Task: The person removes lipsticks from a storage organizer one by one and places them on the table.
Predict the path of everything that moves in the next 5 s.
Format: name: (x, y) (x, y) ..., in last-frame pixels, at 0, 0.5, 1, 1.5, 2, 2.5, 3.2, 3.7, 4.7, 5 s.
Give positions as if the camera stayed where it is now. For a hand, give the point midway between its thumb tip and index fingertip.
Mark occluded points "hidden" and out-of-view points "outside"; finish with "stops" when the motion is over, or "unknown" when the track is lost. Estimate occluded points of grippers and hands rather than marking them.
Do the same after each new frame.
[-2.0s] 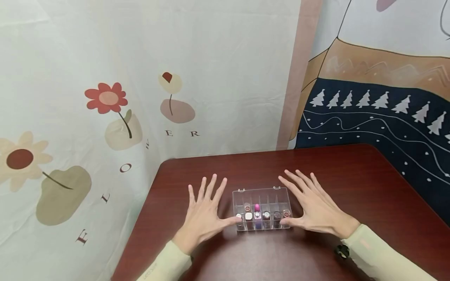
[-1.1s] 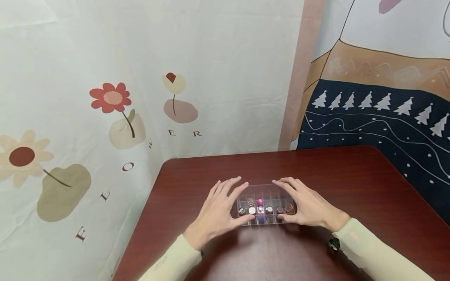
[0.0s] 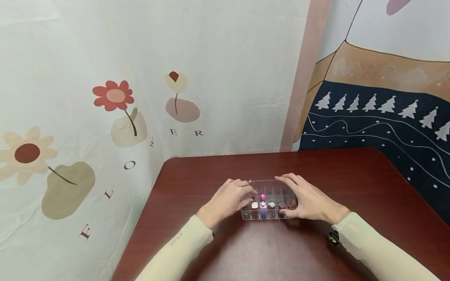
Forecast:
rose-gold lipstick with clear cap: (254, 199) (252, 197) (250, 191) (241, 182) (232, 182) (228, 188) stops
left hand: (249, 198) (247, 196) (246, 189) (236, 179) (225, 178) (223, 186) (222, 188) (226, 184) (257, 194) (259, 199)

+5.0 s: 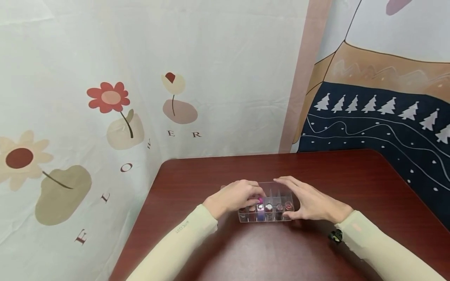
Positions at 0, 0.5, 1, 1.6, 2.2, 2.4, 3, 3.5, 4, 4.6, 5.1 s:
bright pink lipstick: (260, 200) (260, 199) (261, 199) (259, 196) (248, 187) (240, 183) (218, 181) (214, 187) (217, 193) stops
left hand: (257, 201) (258, 202) (257, 199) (254, 195) (241, 183) (234, 180) (211, 177) (207, 184) (210, 191) (210, 190) (219, 190)

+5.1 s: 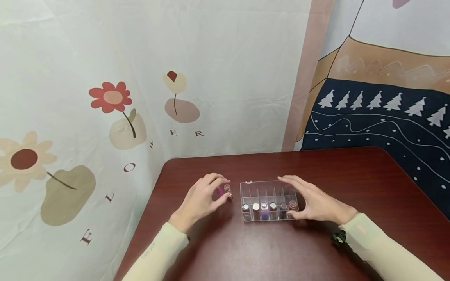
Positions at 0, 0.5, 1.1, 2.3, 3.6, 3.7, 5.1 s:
silver-capped metallic lipstick: (246, 209) (246, 209) (246, 209) (246, 207) (237, 196) (236, 195) (213, 193)
left hand: (222, 189) (237, 202) (242, 209) (241, 207) (232, 191) (231, 191) (208, 190)

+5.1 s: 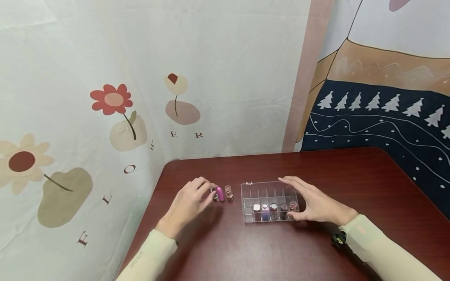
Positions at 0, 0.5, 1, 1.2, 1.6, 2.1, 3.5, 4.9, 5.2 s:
left hand: (208, 191) (204, 191) (205, 190) (206, 190) (206, 189) (206, 189) (224, 193) (252, 206) (250, 205)

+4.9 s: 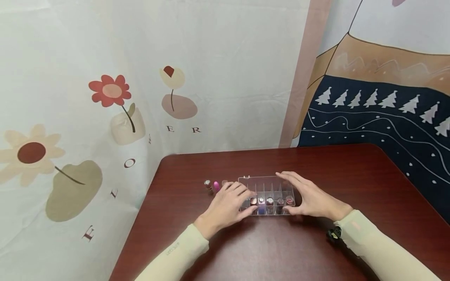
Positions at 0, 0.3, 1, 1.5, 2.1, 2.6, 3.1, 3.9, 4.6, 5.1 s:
dark brown lipstick with shiny gold top: (254, 203) (254, 203) (254, 204) (254, 203) (254, 203) (252, 201) (250, 199) (241, 195) (226, 193) (216, 194)
left hand: (249, 202) (248, 201) (250, 204) (249, 203) (249, 202) (247, 200) (246, 197) (233, 190) (219, 189) (208, 190)

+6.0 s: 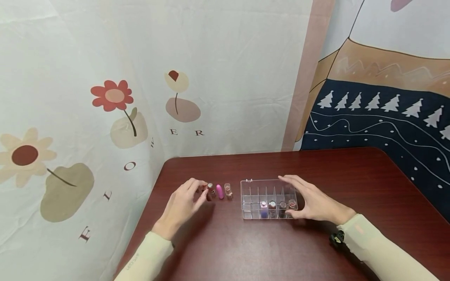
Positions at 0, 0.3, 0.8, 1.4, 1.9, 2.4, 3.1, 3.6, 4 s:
left hand: (199, 189) (195, 189) (192, 189) (193, 188) (194, 187) (194, 185) (201, 184) (209, 186) (218, 189)

